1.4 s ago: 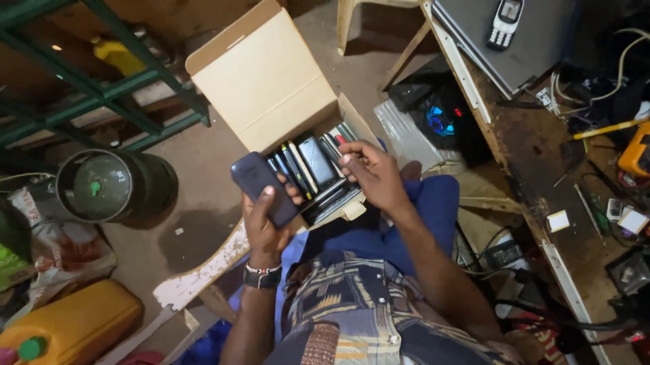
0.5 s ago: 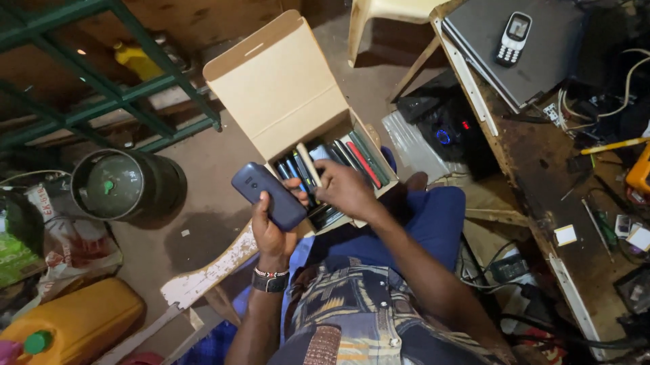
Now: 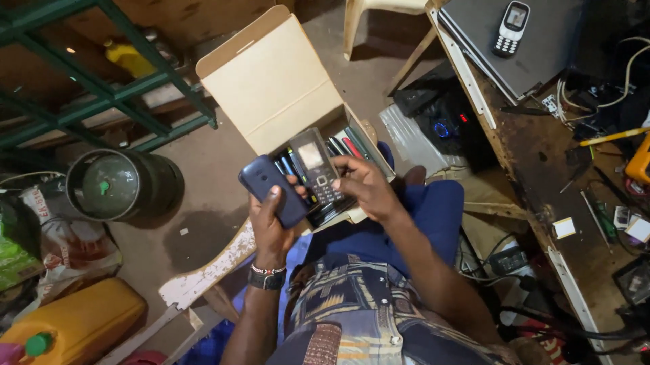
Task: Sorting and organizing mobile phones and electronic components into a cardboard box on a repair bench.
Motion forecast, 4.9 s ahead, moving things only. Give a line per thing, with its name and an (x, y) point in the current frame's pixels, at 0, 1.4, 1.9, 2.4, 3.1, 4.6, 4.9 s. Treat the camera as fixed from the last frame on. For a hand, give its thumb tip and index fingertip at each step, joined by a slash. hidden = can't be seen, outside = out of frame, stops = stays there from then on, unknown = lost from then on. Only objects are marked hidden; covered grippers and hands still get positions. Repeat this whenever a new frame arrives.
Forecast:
navy blue phone: (273, 192) (261, 198) (268, 195) (266, 194) (264, 191) (271, 188) (271, 188)
gold keypad phone without back: (317, 170) (269, 193) (272, 192) hidden hidden hidden hidden
black phone with yellow-green trim: (297, 167) (313, 171) (288, 186) (264, 203) (253, 204) (259, 201) (260, 202)
bright blue keypad phone: (287, 170) (287, 170) (287, 170) (287, 170) (296, 176) (339, 173) (352, 172)
left hand: (277, 187)/(271, 176) (275, 190)/(271, 176) (291, 200)/(270, 176) (260, 206)/(274, 177) (246, 207)/(262, 180) (252, 205)/(269, 178) (254, 205)/(271, 178)
right hand: (332, 185)/(323, 163) (329, 184)/(322, 159) (301, 212)/(290, 199) (336, 161)/(332, 153) (310, 194)/(303, 174) (350, 159)/(329, 172) (380, 155)/(324, 183)

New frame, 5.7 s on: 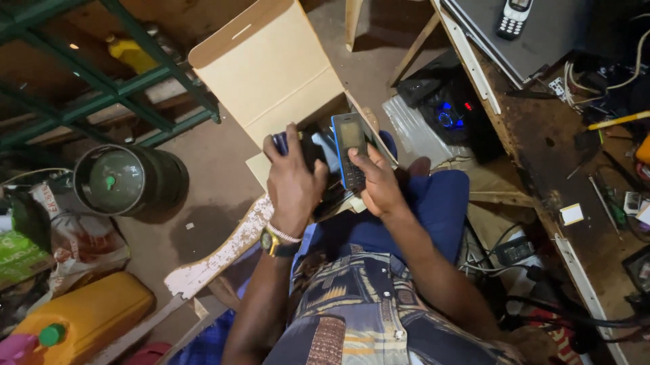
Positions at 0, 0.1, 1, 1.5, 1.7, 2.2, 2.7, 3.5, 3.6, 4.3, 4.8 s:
gold keypad phone without back: hidden hidden hidden (287, 155) (300, 157) (315, 169) (302, 165) hidden hidden hidden (262, 169)
black phone with yellow-green trim: (306, 157) (311, 156) (315, 158) (306, 160) (320, 166) (335, 175) (320, 174) (271, 175) (261, 179) (258, 180) (280, 169)
bright blue keypad phone: (351, 152) (354, 152) (353, 156) (363, 149) (369, 149) (398, 144) (370, 144) (321, 155) (301, 159) (301, 157) (348, 126)
black phone back cover: hidden hidden hidden hidden hidden hidden hidden (322, 154) (303, 159) (304, 156) hidden
bunch of dark grey phones: hidden hidden hidden hidden hidden hidden hidden hidden hidden (310, 147) (338, 127)
left hand: (319, 164)/(293, 126) (323, 168)/(297, 128) (323, 170)/(300, 133) (310, 163)/(267, 121) (321, 162)/(285, 126) (335, 174)/(302, 145) (322, 171)/(297, 134) (270, 176)/(251, 142) (257, 178)/(239, 144) (254, 181)/(236, 147) (277, 167)/(244, 138)
right hand: (349, 148)/(345, 142) (351, 147)/(347, 141) (349, 154)/(345, 144) (357, 150)/(357, 136) (367, 155)/(372, 156) (396, 148)/(391, 152) (373, 150)/(381, 150) (329, 170)/(328, 140) (315, 174)/(310, 146) (315, 158)/(313, 147) (349, 152)/(358, 117)

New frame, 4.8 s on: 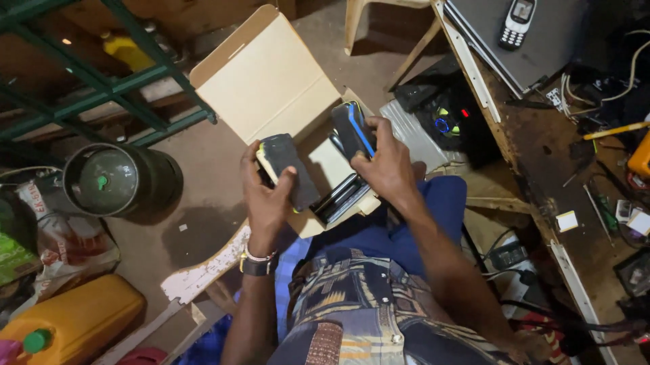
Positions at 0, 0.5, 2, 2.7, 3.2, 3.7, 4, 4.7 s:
gold keypad phone without back: (272, 172) hidden hidden hidden hidden (329, 137) (331, 135) hidden
black phone with yellow-green trim: (290, 172) (324, 165) (335, 147) (330, 143) (342, 139) (337, 141) (338, 139) hidden
bright blue keypad phone: (361, 132) (384, 128) (403, 135) (390, 130) (380, 139) (396, 133) (385, 134) (376, 142)
bunch of dark grey phones: (347, 132) (364, 127) (380, 135) (369, 131) (362, 141) (373, 132) (367, 136) (347, 143)
left hand: (288, 171)/(254, 141) (329, 169)/(298, 137) (337, 157)/(325, 127) (332, 154)/(312, 120) (331, 146)/(330, 115) (324, 160)/(307, 137) (333, 170)/(319, 139) (334, 172)/(328, 155)
right hand: (359, 157)/(368, 122) (369, 152)/(387, 119) (383, 157)/(407, 127) (374, 154)/(397, 126) (368, 159)/(385, 124) (378, 153)/(399, 122) (372, 155)/(389, 121) (364, 153)/(367, 131)

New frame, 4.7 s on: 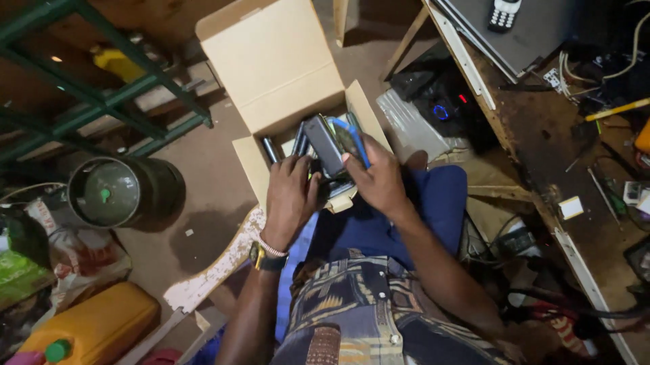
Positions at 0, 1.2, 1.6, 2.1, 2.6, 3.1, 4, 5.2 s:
bright blue keypad phone: (356, 142) (314, 170) (301, 170) (307, 168) (302, 167) (301, 170) (319, 181) (310, 191)
left hand: (319, 175)/(312, 158) (327, 181)/(321, 155) (297, 163)/(302, 153) (322, 173)/(304, 148) (327, 191)/(301, 152) (323, 193)/(300, 156) (348, 211)/(316, 165) (288, 186)/(330, 162)
right hand: (345, 154)/(347, 132) (326, 194)/(315, 153) (336, 188)/(326, 177) (330, 195)/(320, 173) (327, 199)/(312, 171) (326, 205)/(309, 172) (330, 182)/(313, 148) (355, 160)/(356, 124)

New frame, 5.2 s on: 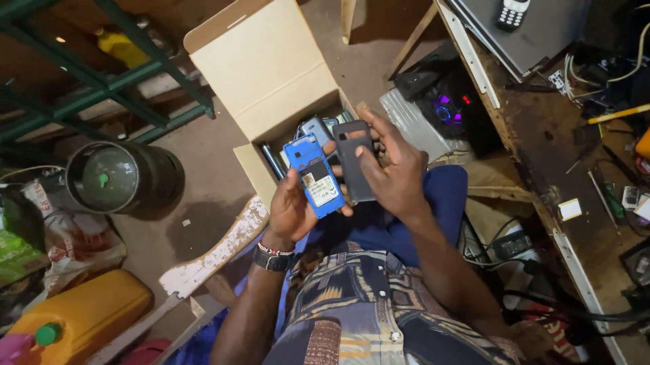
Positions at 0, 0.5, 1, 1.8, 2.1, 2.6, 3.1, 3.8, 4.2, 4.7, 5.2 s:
bright blue keypad phone: (314, 176) (299, 165) (301, 166) (298, 171) (299, 169) (301, 171) (302, 169) (304, 165) (303, 157) stops
black phone back cover: (357, 161) (335, 173) (331, 175) (327, 181) (328, 179) (331, 181) (331, 179) (334, 175) (333, 169) stops
left hand: (293, 169)/(335, 148) (324, 184)/(322, 169) (330, 183)/(325, 169) (330, 187)/(327, 168) (330, 185)/(328, 165) (330, 187)/(327, 170) (332, 182)/(327, 165) (338, 179)/(334, 162) (336, 173)/(328, 159) (338, 169)/(329, 156) (344, 172)/(334, 157)
right hand: (361, 145)/(365, 108) (336, 172)/(349, 123) (335, 184)/(346, 157) (332, 188)/(342, 165) (333, 189)/(342, 165) (334, 189)/(342, 166) (335, 186)/(345, 163) (335, 182)/(344, 159) (336, 174)/(343, 149) (340, 170)/(347, 150) (345, 163)/(350, 151)

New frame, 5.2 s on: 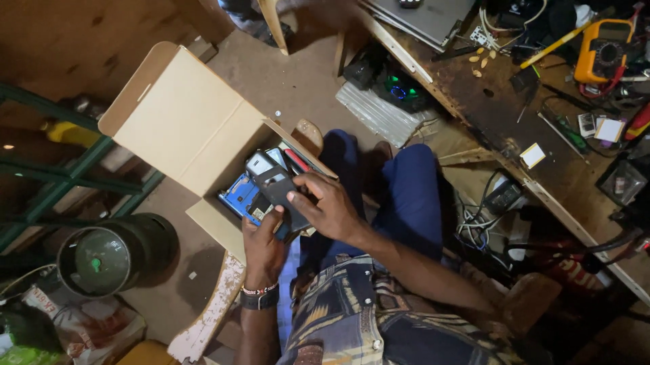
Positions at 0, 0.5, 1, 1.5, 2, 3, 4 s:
bright blue keypad phone: (249, 203) (255, 207) (267, 213) (271, 216) (271, 215) (272, 214) (269, 206)
black phone back cover: (284, 200) (288, 198) (302, 188) (302, 188) (305, 185) (302, 189) (284, 199)
left hand: (290, 204)/(276, 192) (288, 205)/(278, 191) (226, 210)/(277, 185) (231, 212)/(290, 191) (237, 206)/(290, 189) (238, 203)/(287, 188) (247, 194)/(275, 180)
right hand: (290, 194)/(292, 180) (293, 193)/(295, 185) (308, 181)/(310, 176) (304, 180)/(306, 179) (309, 178)/(309, 175) (308, 181)/(308, 175) (278, 223)/(278, 192)

